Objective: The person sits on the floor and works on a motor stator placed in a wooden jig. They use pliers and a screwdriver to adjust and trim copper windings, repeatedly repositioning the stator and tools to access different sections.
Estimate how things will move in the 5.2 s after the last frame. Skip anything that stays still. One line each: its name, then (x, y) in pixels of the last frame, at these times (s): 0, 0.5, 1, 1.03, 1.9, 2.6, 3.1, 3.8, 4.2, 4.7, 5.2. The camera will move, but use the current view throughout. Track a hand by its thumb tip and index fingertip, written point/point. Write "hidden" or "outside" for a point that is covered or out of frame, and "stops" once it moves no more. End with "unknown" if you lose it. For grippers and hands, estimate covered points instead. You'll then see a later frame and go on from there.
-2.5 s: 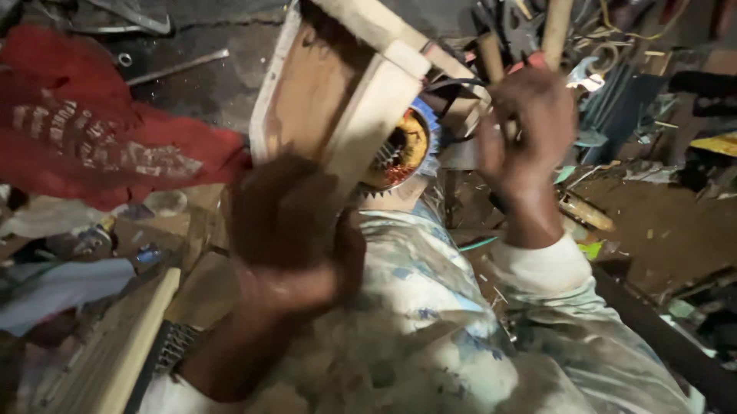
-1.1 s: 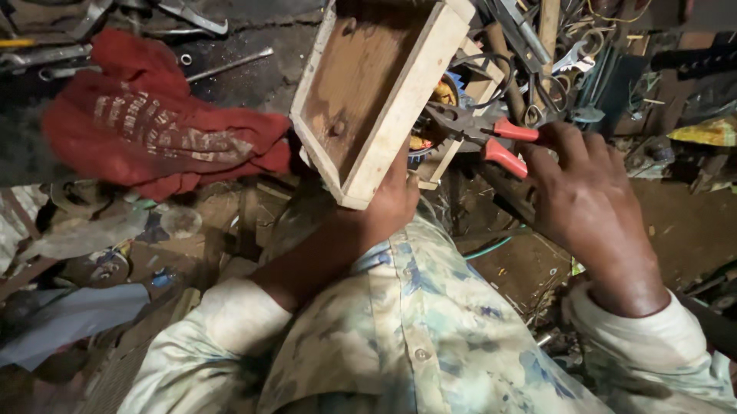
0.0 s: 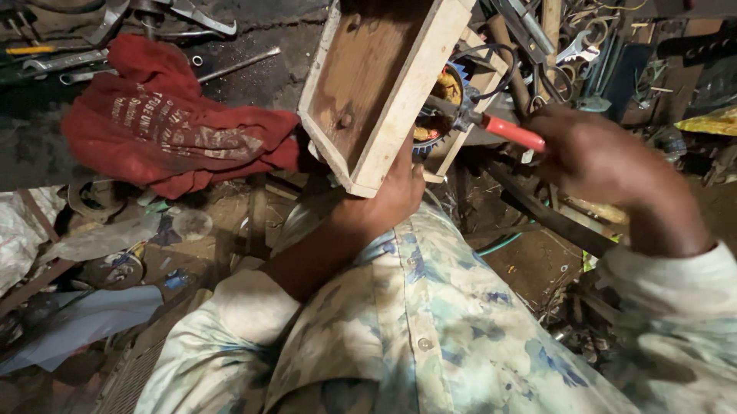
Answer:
wooden jig frame: (401, 86) (400, 89) (402, 94) (402, 94) (401, 92) (410, 85) (425, 82) stops
red-handled pliers: (481, 120) (505, 111) (484, 116) (484, 116) (483, 118) (572, 47) (579, 0) (596, 17) stops
left hand: (419, 168)/(402, 114) (416, 167)/(401, 114) (420, 172)/(404, 115) (419, 173)/(403, 115) (417, 169)/(402, 114) (423, 160)/(395, 102) (412, 105)/(407, 90) (411, 91)/(417, 83) (407, 88)/(414, 91) (408, 95)/(413, 84) (408, 91)/(410, 80)
right hand: (543, 163)/(529, 144) (559, 151)/(532, 135) (533, 149)/(523, 113) (534, 148)/(522, 113) (536, 154)/(528, 127) (599, 102)/(586, 67) (574, 40)/(593, 6) (452, 65)/(457, 37) (420, 74)/(432, 34) (414, 74)/(425, 29) (415, 78)/(424, 30)

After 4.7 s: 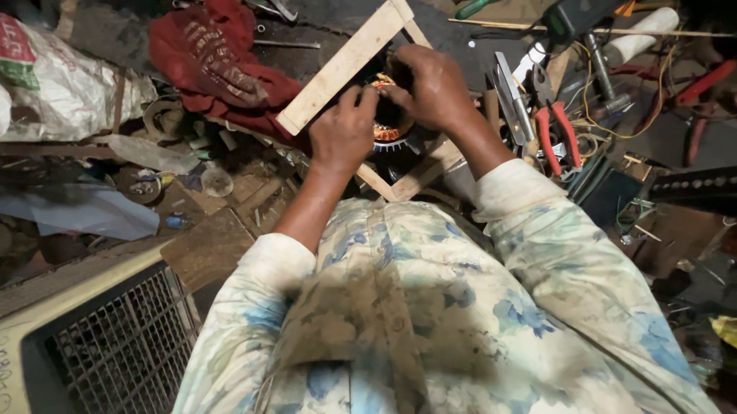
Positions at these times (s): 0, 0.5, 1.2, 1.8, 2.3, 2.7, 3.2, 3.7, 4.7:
left hand: (364, 100)/(370, 92) (360, 92)/(364, 84) (362, 93)/(365, 90) (373, 93)/(373, 85) (367, 98)/(376, 83) (365, 100)/(375, 81) (368, 94)/(374, 79) (377, 92)/(376, 78) (365, 101)/(369, 91)
right hand: (374, 86)/(390, 53) (370, 86)/(386, 51) (374, 86)/(392, 60) (372, 87)/(390, 59) (377, 90)/(396, 64) (376, 90)/(393, 61) (374, 89)/(393, 66) (395, 85)/(397, 70) (402, 83)/(406, 75)

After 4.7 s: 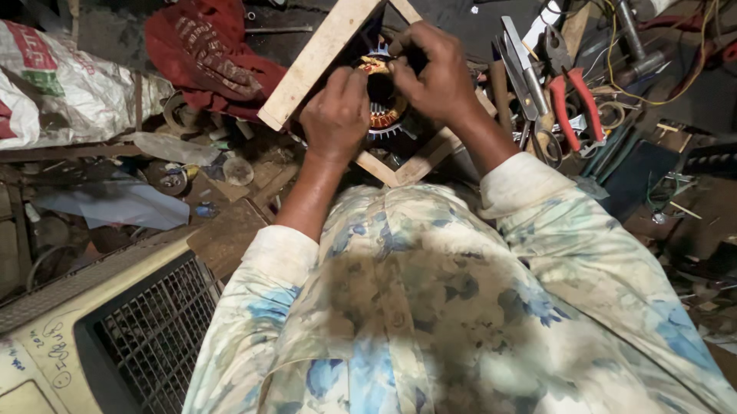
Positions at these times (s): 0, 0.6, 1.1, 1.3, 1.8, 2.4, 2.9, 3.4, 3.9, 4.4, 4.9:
wooden jig frame: (371, 80) (365, 80) (365, 85) (365, 83) (350, 71) (343, 71) (351, 74) (352, 69) (352, 61) (340, 33) (339, 27)
blue motor stator with copper windings: (381, 92) (375, 88) (371, 91) (370, 92) (360, 93) (343, 94) (345, 93) (347, 89) stops
left hand: (358, 83)/(361, 71) (352, 80)/(348, 73) (358, 80)/(350, 66) (339, 92)/(333, 78) (317, 45)/(309, 12) (333, 82)/(321, 28) (330, 83)/(316, 22) (329, 82)/(314, 26) (329, 83)/(314, 30) (321, 74)/(311, 31) (324, 83)/(316, 36)
right hand: (395, 59)/(399, 50) (415, 71)/(417, 59) (424, 100)/(429, 88) (426, 109)/(431, 98) (370, 125)/(370, 95) (404, 110)/(421, 89) (385, 117)/(397, 95) (377, 116)/(396, 84) (370, 94)/(385, 65) (373, 75)/(378, 67) (391, 65)/(398, 58)

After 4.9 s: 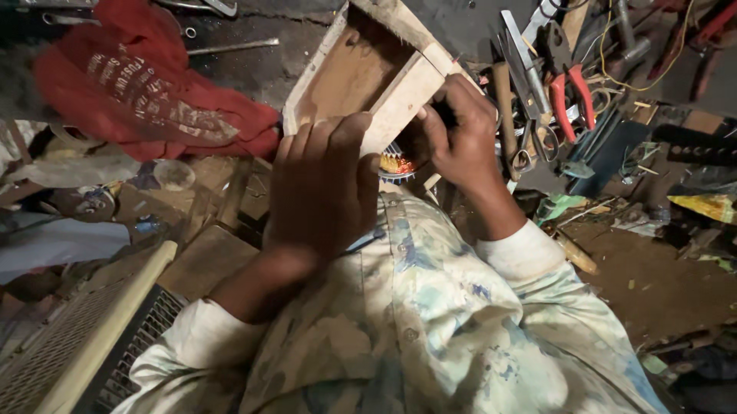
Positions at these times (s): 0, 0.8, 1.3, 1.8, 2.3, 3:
wooden jig frame: (382, 92) (379, 81) (378, 85) (404, 97) (408, 128) (391, 119)
blue motor stator with copper windings: (397, 155) (398, 156) (403, 152) (423, 140) (423, 149) (413, 135)
left hand: (373, 158)/(363, 112) (373, 164)/(365, 117) (371, 167)/(366, 120) (372, 170)/(353, 135) (406, 148)/(404, 111) (393, 120)/(391, 104)
right hand: (421, 106)/(428, 97) (417, 122)/(418, 97) (427, 110)/(426, 95) (482, 142)/(486, 146) (509, 156)/(525, 139) (513, 144)/(538, 123)

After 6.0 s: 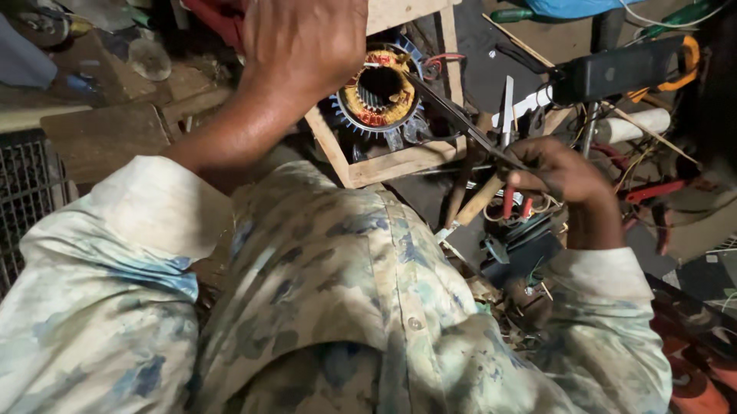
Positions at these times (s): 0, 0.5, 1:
right hand: (510, 180)/(510, 182) (506, 176)/(496, 187) (499, 177)/(486, 184)

